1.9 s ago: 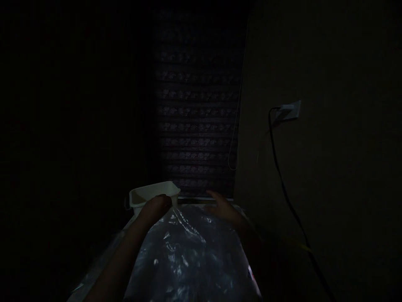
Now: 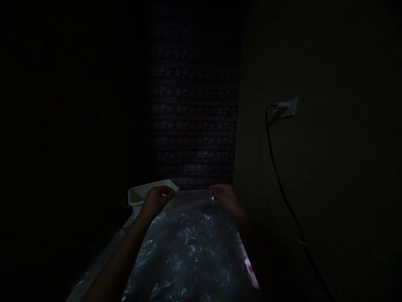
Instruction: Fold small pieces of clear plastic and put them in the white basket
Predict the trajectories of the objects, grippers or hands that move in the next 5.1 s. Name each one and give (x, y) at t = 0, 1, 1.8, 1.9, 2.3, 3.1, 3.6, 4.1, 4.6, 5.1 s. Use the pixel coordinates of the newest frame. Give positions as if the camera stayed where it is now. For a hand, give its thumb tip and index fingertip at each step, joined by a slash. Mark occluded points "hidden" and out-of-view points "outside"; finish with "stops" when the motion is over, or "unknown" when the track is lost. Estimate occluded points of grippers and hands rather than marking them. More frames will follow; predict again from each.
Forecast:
clear plastic sheet: (190, 239) (192, 240) (189, 252) (189, 253) (185, 253) (194, 249) (187, 251) (173, 258) (170, 260) (170, 261)
right hand: (212, 192)/(209, 190) (215, 186)/(214, 189) (213, 219)/(206, 217) (211, 218)/(206, 214) (202, 211)/(202, 212) (202, 211)/(200, 212) (196, 215)/(194, 213) (189, 240)/(180, 222) (178, 230)/(176, 232) (175, 231)/(173, 227)

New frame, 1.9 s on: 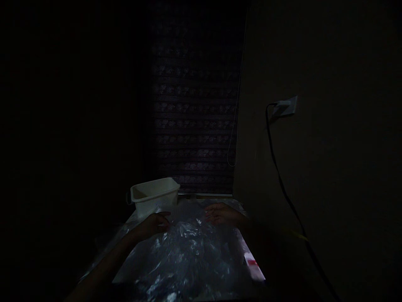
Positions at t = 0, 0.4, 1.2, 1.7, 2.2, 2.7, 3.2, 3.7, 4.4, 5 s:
clear plastic sheet: (190, 247) (186, 246) (194, 243) (188, 244) (175, 251) (172, 253) (171, 254) stops
left hand: (170, 228)/(171, 230) (158, 233)/(164, 225) (187, 249)/(186, 235) (167, 236)/(172, 232) (151, 235)/(154, 232) (152, 238)/(154, 226) (154, 236)/(155, 232) (145, 236)/(146, 232) (145, 231)/(142, 233) (138, 235)/(139, 238)
right hand: (211, 214)/(206, 210) (202, 207)/(202, 208) (202, 207)/(200, 208) (197, 211)/(194, 209) (190, 234)/(181, 217) (179, 225)/(178, 227) (177, 226)/(175, 223) (183, 219)/(183, 223) (187, 212)/(186, 215) (182, 216)/(183, 221)

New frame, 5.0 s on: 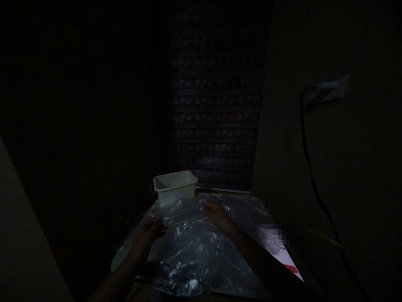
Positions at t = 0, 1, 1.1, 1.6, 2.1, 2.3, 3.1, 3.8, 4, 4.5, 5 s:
clear plastic sheet: (190, 241) (196, 237) (196, 237) (197, 237) (203, 237) (203, 236) (205, 235) (213, 233) (202, 237) (201, 232) (204, 236)
left hand: (162, 220)/(164, 223) (178, 243)/(171, 243) (178, 245)/(170, 242) (174, 248)/(178, 236) (194, 269)/(201, 241) (196, 276)/(203, 245) (189, 260)/(198, 244) (211, 236)/(213, 231) (186, 210)/(186, 215) (189, 205)/(187, 202) (192, 211)/(194, 208)
right hand: (202, 208)/(203, 213) (212, 208)/(214, 211) (212, 209)/(214, 210) (215, 207)/(216, 205) (215, 206)/(217, 193) (204, 216)/(209, 195) (216, 204)/(214, 206) (217, 214)/(215, 205) (218, 210)/(219, 200) (214, 204)/(215, 202) (215, 206)/(215, 202)

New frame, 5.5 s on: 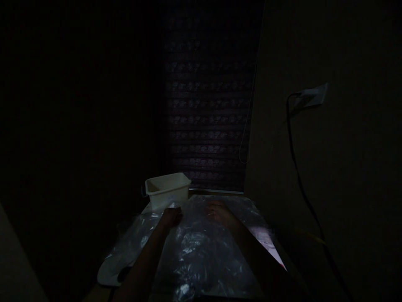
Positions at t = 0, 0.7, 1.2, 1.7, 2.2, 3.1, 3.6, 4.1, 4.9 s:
left hand: (182, 207)/(181, 213) (186, 212)/(183, 217) (188, 212)/(189, 214) (190, 211)/(190, 213) (191, 212)/(193, 209) (180, 220)/(181, 207) (178, 230)/(181, 218) (181, 230)/(186, 231) (182, 231)/(186, 231)
right hand: (208, 207)/(208, 204) (205, 207)/(207, 211) (207, 209)/(208, 212) (207, 212)/(207, 214) (208, 210)/(207, 211) (213, 221)/(210, 207) (209, 222)/(207, 222) (211, 223)/(209, 223) (210, 226)/(207, 227)

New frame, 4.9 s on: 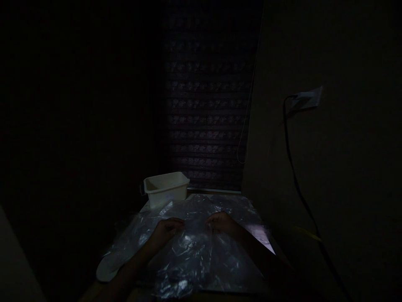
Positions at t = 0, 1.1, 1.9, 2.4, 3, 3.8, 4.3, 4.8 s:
left hand: (181, 229)/(184, 229) (182, 220)/(179, 230) (181, 221)/(174, 220) (186, 225)/(184, 221) unknown
right hand: (208, 224)/(205, 225) (210, 217)/(214, 226) (209, 218)/(210, 210) (210, 217)/(210, 216) (208, 215)/(209, 220) (214, 212)/(216, 220) (215, 209)/(216, 215) (214, 210)/(217, 216)

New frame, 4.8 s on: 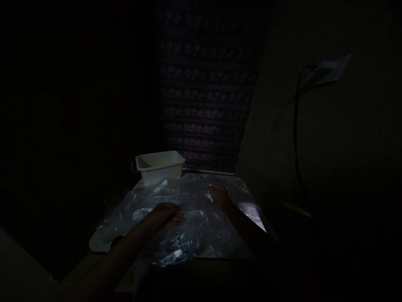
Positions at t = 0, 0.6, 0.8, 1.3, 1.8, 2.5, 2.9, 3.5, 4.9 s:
left hand: (183, 206)/(179, 211) (178, 214)/(178, 214) (178, 213)/(178, 214) (181, 211)/(180, 213) (180, 216)/(176, 209) (182, 218)/(180, 210) (179, 206)/(173, 197) (176, 204)/(171, 190) (185, 199)/(188, 178)
right hand: (210, 189)/(212, 194) (210, 188)/(213, 195) (210, 189)/(212, 195) (209, 189)/(212, 195) (207, 190)/(208, 184) (205, 190)/(207, 191) (205, 190)/(206, 192) (206, 192)/(206, 187) (204, 196)/(204, 196)

